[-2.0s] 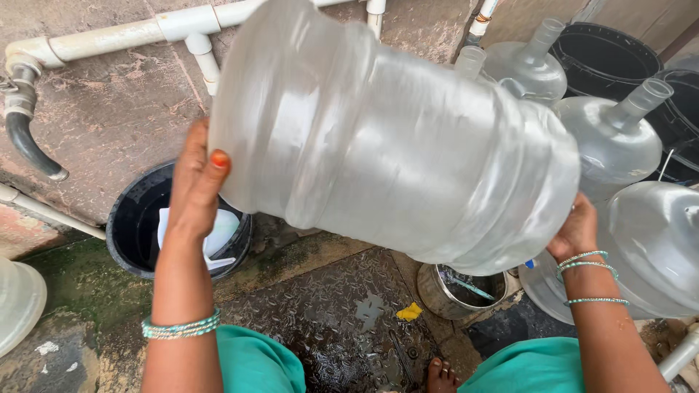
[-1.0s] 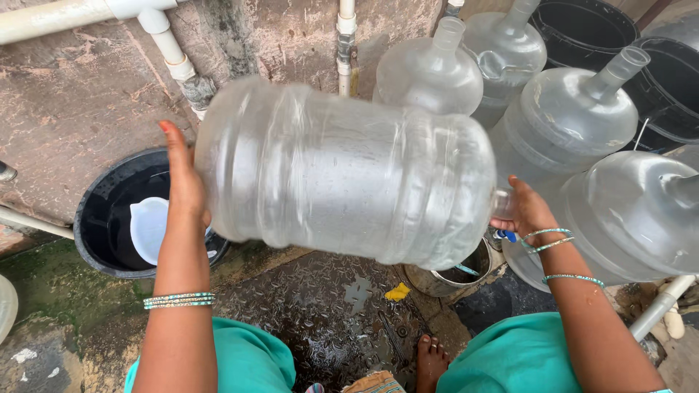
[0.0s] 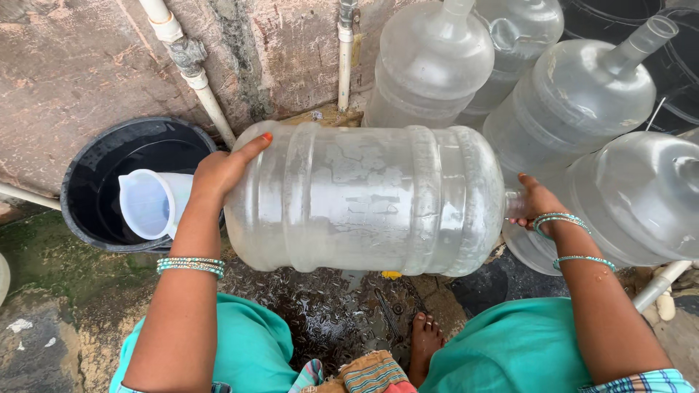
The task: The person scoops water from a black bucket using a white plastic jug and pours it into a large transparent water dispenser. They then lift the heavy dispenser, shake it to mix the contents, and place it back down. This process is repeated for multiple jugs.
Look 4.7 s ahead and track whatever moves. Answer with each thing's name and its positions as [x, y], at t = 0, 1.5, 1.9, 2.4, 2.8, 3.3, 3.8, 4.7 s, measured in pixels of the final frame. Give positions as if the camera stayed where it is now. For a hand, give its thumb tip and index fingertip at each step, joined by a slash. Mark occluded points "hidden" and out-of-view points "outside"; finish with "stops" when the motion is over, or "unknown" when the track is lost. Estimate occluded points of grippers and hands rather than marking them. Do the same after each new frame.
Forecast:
large transparent water dispenser jug: [366, 199] [368, 131] [361, 155] [354, 144] [344, 109] [440, 144] [446, 90] [617, 2]
left hand: [263, 136]/[237, 164] [261, 124]/[228, 122] [246, 127]/[216, 133] [241, 114]/[211, 111] [211, 76]/[171, 51] [512, 116]/outside unknown
right hand: [526, 171]/[513, 193] [543, 152]/[526, 158] [535, 149]/[520, 158] [527, 156]/[510, 165] [529, 147]/[507, 153] [418, 204]/[399, 184] [395, 172]/[375, 152] [502, 171]/[490, 151]

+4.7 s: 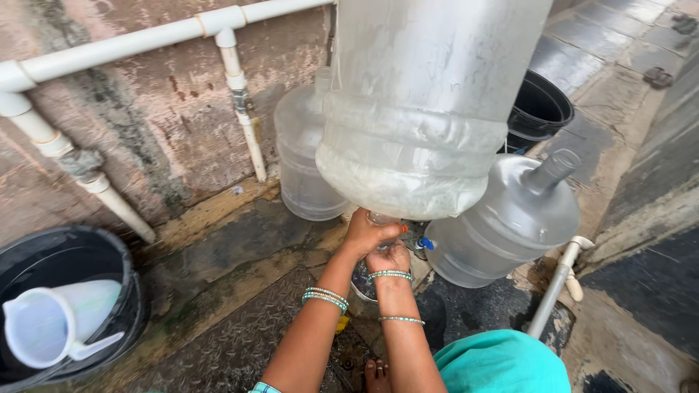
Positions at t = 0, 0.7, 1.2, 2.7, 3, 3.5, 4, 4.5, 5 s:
large transparent water dispenser jug: [426, 76] [464, 107] [444, 106] [379, 36] [404, 78] [283, 54] [237, 13] outside [183, 63]
left hand: [406, 225]/[400, 203] [427, 225]/[412, 207] [410, 232]/[396, 217] [378, 198]/[352, 187] [387, 227]/[366, 209] [362, 213]/[340, 192] [288, 211]/[264, 164] [91, 178]/[126, 153] [72, 191]/[107, 152]
right hand: [393, 212]/[380, 197] [417, 206]/[397, 194] [401, 204]/[388, 189] [363, 186]/[347, 176] [372, 208]/[363, 196] [371, 208]/[354, 209] [268, 194]/[264, 167] [290, 190]/[288, 169] [260, 228]/[266, 205]

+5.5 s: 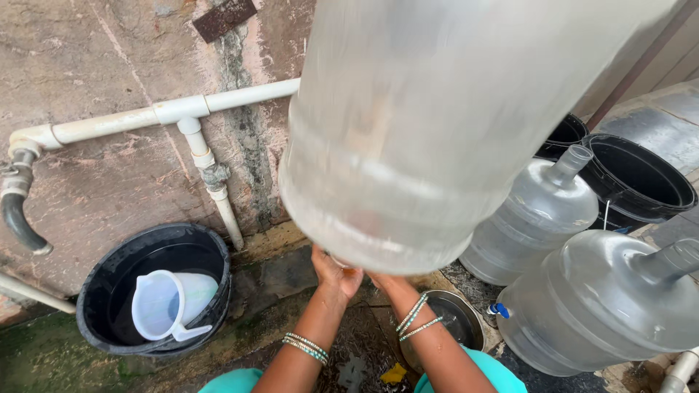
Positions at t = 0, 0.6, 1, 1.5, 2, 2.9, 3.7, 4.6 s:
large transparent water dispenser jug: [431, 98] [485, 101] [510, 123] [501, 120] [210, 191] [238, 108] [248, 116] [295, 141]
left hand: [314, 230]/[352, 225] [310, 216]/[351, 211] [316, 208]/[351, 209] [263, 184]/[297, 181] [208, 196]/[249, 172] [220, 191]/[254, 171] [244, 192]/[278, 169] [257, 209]/[274, 187]
right hand: [344, 246]/[354, 224] [364, 235]/[376, 210] [384, 233]/[397, 208] [410, 255]/[417, 230] [369, 269]/[384, 239] [373, 246]/[385, 217] [366, 248]/[380, 225] [373, 264]/[383, 234]

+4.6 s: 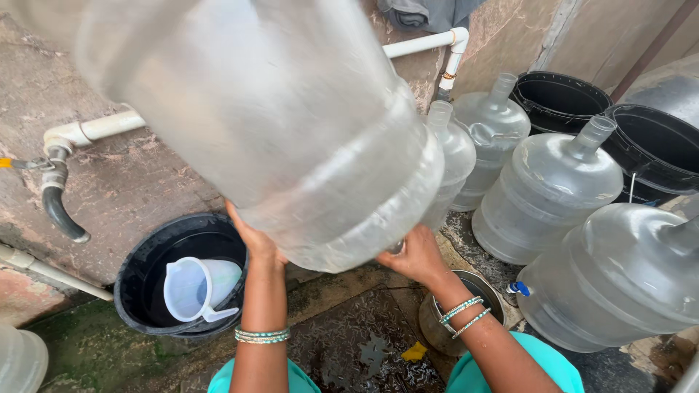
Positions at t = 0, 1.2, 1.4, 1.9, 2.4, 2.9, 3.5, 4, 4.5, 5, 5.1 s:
large transparent water dispenser jug: [273, 109] [275, 117] [426, 108] [323, 119] [407, 106] [329, 89] [339, 36] [304, 71] [400, 100] [376, 76] [368, 48]
left hand: [229, 192]/[253, 167] [218, 186]/[253, 157] [269, 178]/[295, 149] [231, 191]/[267, 159] [235, 184]/[272, 147] [343, 208]/[368, 203] [329, 208]/[367, 200] [328, 212]/[354, 209] stops
right hand: [375, 254]/[386, 218] [380, 240]/[393, 208] [382, 234]/[392, 208] [387, 241]/[390, 212] [376, 231]/[385, 208] [344, 236]/[354, 217] [352, 214]/[356, 201] [337, 238]/[346, 226] [356, 232]/[365, 220] [354, 234]/[362, 219] [358, 225]/[363, 209]

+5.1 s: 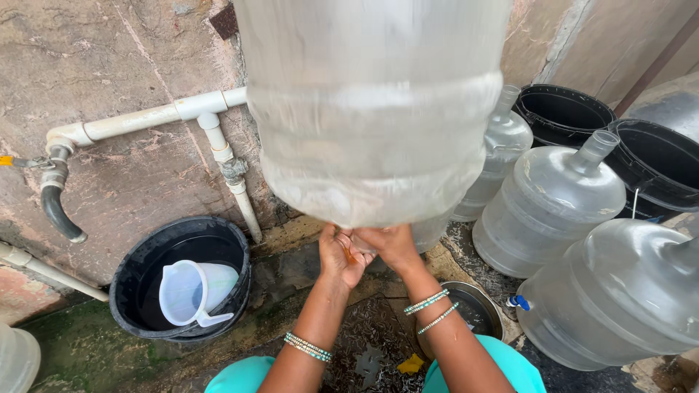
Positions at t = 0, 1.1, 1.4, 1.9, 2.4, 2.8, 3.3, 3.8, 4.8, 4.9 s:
large transparent water dispenser jug: [374, 66] [257, 111] [358, 127] [362, 108] [419, 105] [453, 104] [304, 125] [467, 113] [450, 126] [448, 131]
left hand: [330, 221]/[360, 219] [208, 198]/[220, 176] [242, 191]/[263, 158] [239, 195]/[265, 170] [289, 199]/[292, 152] [266, 185]/[282, 159] [240, 194]/[236, 175] [238, 181]/[271, 157] [232, 189]/[274, 153] [225, 183]/[259, 155]
right hand: [359, 234]/[364, 219] [361, 251]/[372, 222] [368, 254]/[379, 228] [366, 252]/[375, 232] [377, 236]/[389, 219] [373, 237]/[387, 218] [357, 238]/[378, 209] [371, 238]/[385, 215] [382, 233]/[393, 218] [384, 231]/[394, 216]

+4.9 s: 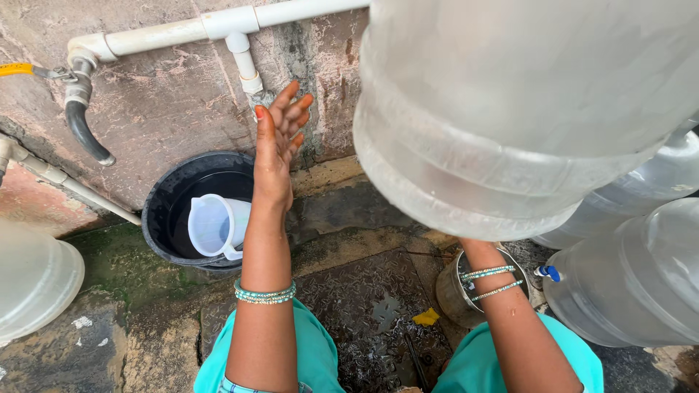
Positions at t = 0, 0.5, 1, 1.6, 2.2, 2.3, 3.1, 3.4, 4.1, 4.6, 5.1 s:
large transparent water dispenser jug: [519, 71] [267, 87] [546, 58] [277, 55] [544, 53] [513, 59] [493, 45] [525, 28] [358, 45] [567, 88] [274, 45]
left hand: [257, 111]/[294, 83] [209, 142]/[251, 107] [230, 114]/[254, 87] [226, 142]/[255, 108] [290, 118]/[313, 99] [287, 123]/[310, 103] [274, 121]/[316, 102] [274, 118]/[308, 107] [237, 133]/[283, 100] [291, 123]/[344, 104] [230, 138]/[272, 115]
right hand: [423, 184]/[435, 168] [397, 208]/[407, 192] [421, 178]/[431, 163] [403, 200]/[425, 166] [416, 194]/[426, 178] [412, 200]/[424, 181] [389, 191]/[410, 167] [402, 190]/[415, 170] [387, 195]/[407, 166] [415, 197]/[427, 174] [388, 204]/[401, 179]

